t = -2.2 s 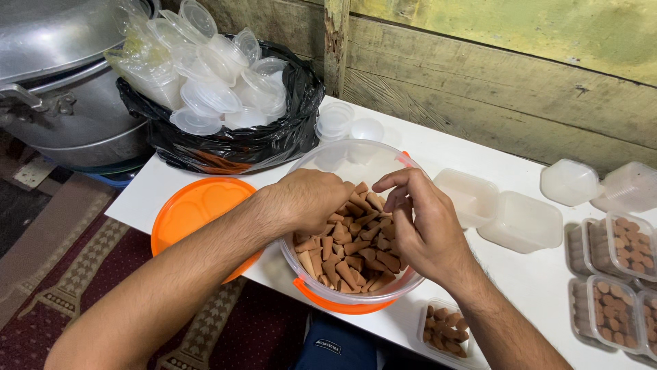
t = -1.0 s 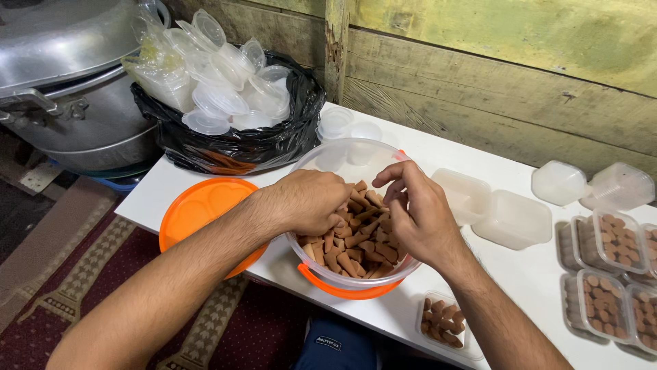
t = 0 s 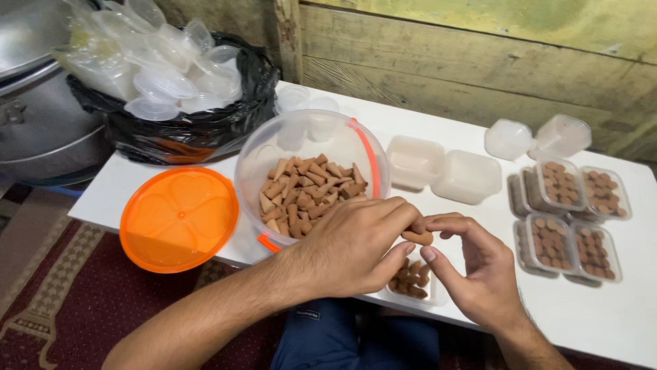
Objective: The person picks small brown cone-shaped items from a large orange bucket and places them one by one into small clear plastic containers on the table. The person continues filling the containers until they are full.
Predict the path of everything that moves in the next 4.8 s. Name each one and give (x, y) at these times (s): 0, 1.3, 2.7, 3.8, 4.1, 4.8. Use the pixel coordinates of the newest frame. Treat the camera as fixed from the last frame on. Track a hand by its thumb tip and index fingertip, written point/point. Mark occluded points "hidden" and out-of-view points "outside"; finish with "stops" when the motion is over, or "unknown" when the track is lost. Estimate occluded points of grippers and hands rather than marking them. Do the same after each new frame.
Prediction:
brown cone: (417, 237) hidden hidden (429, 270) stops
left hand: (406, 247)/(413, 229) (403, 305)/(403, 239) (401, 301)/(404, 237) (403, 304)/(404, 240) (410, 310)/(408, 243) (413, 346)/(418, 315)
right hand: (425, 248)/(424, 226) (442, 278)/(443, 283) (441, 277)/(444, 276) (462, 277)/(460, 270) (462, 277)/(460, 270) (444, 261)/(439, 249)

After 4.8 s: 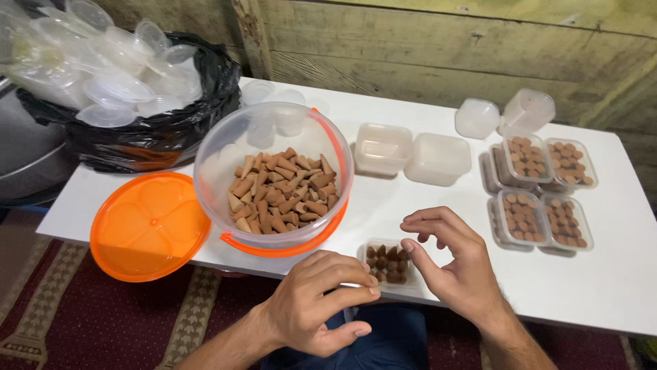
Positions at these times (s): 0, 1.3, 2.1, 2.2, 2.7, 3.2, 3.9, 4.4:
brown cone: hidden hidden hidden hidden hidden (315, 155) (455, 232) (428, 264)
left hand: (370, 325)/(376, 295) (309, 175)/(305, 171) (316, 162)/(330, 167) (321, 160)/(334, 166) (310, 163)/(312, 164) (305, 154)/(316, 151) (419, 265)/(430, 230) (390, 292)/(381, 231)
right hand: (405, 241)/(401, 230) (333, 118)/(326, 96) (330, 119)/(324, 96) (328, 120)/(322, 97) (326, 118)/(321, 97) (343, 150)/(355, 130) (466, 244)/(468, 234) (436, 271)/(428, 261)

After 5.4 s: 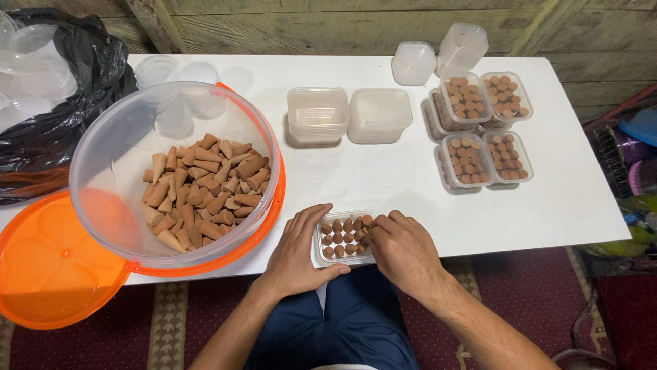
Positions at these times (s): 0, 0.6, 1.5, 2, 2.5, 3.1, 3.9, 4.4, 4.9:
left hand: (349, 271)/(330, 209) (348, 270)/(332, 210) (339, 263)/(334, 219) (344, 267)/(335, 219) (343, 267)/(335, 219) (345, 266)/(334, 218) (351, 271)/(330, 211) (303, 308)/(305, 290) (174, 165)/(180, 162)
right hand: (374, 239)/(372, 240) (374, 239)/(376, 234) (377, 248)/(376, 248) (376, 245)/(376, 242) (375, 243)/(376, 243) (375, 241)/(375, 241) (384, 241)/(383, 235) (318, 195)/(310, 191) (211, 112)/(191, 100)

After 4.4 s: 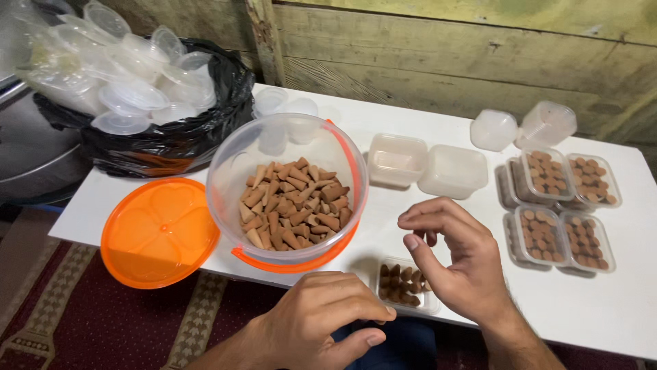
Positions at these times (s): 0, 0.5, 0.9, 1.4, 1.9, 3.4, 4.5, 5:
brown cone: hidden hidden hidden hidden (294, 218) (435, 302) (427, 299) (424, 297)
left hand: (387, 331)/(388, 316) (291, 181)/(294, 179) (288, 220)/(293, 221) (286, 237)/(294, 232) (281, 219)/(280, 215) (397, 322)/(390, 243) (396, 322)/(394, 250) (417, 328)/(422, 296)
right hand: (408, 235)/(401, 229) (330, 146)/(317, 133) (322, 153)/(313, 139) (324, 152)/(315, 139) (319, 156)/(314, 143) (448, 312)/(435, 303) (442, 307)/(440, 307) (452, 312)/(448, 302)

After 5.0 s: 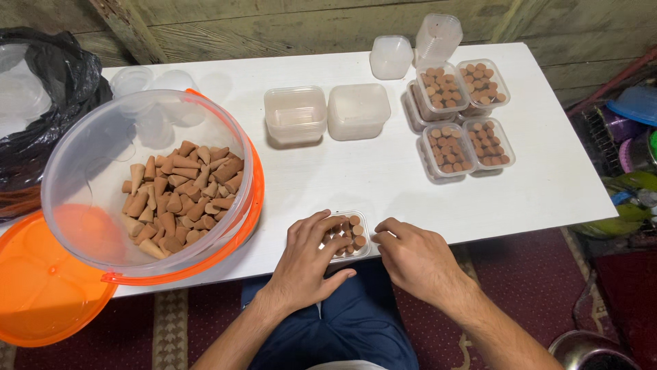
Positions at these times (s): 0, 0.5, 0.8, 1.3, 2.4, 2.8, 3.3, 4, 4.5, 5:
left hand: (354, 274)/(349, 244) (355, 274)/(352, 242) (347, 279)/(343, 245) (290, 315)/(287, 280) (143, 207)/(152, 199) (171, 214)/(171, 200) (169, 208)/(171, 198) (190, 177)/(188, 162) (188, 177)/(188, 166) (122, 162)/(122, 158)
right hand: (382, 248)/(378, 239) (382, 248)/(378, 238) (380, 246)/(376, 236) (335, 226)/(332, 218) (168, 158)/(155, 155) (173, 157)/(161, 157) (173, 157)/(162, 156) (180, 139)/(154, 125) (183, 135)/(152, 119) (176, 165)/(156, 142)

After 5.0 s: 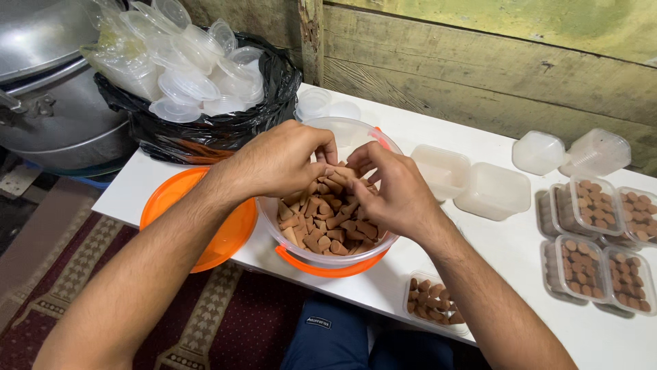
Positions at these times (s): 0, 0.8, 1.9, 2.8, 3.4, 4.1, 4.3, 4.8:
brown cone: (343, 173) (488, 273) hidden (441, 291) (447, 293) stops
left hand: (324, 168)/(323, 164) (453, 352)/(470, 303) (419, 332)/(434, 268) (418, 330)/(435, 270) (421, 335)/(434, 269) (422, 325)/(430, 292) (365, 225)/(373, 208) (345, 176)/(345, 163)
right hand: (354, 185)/(351, 162) (505, 283)/(499, 263) (452, 307)/(450, 302) (453, 309)/(454, 303) (488, 300)/(484, 295) (440, 211)/(433, 206) (399, 172)/(387, 167) (383, 149)/(379, 121)

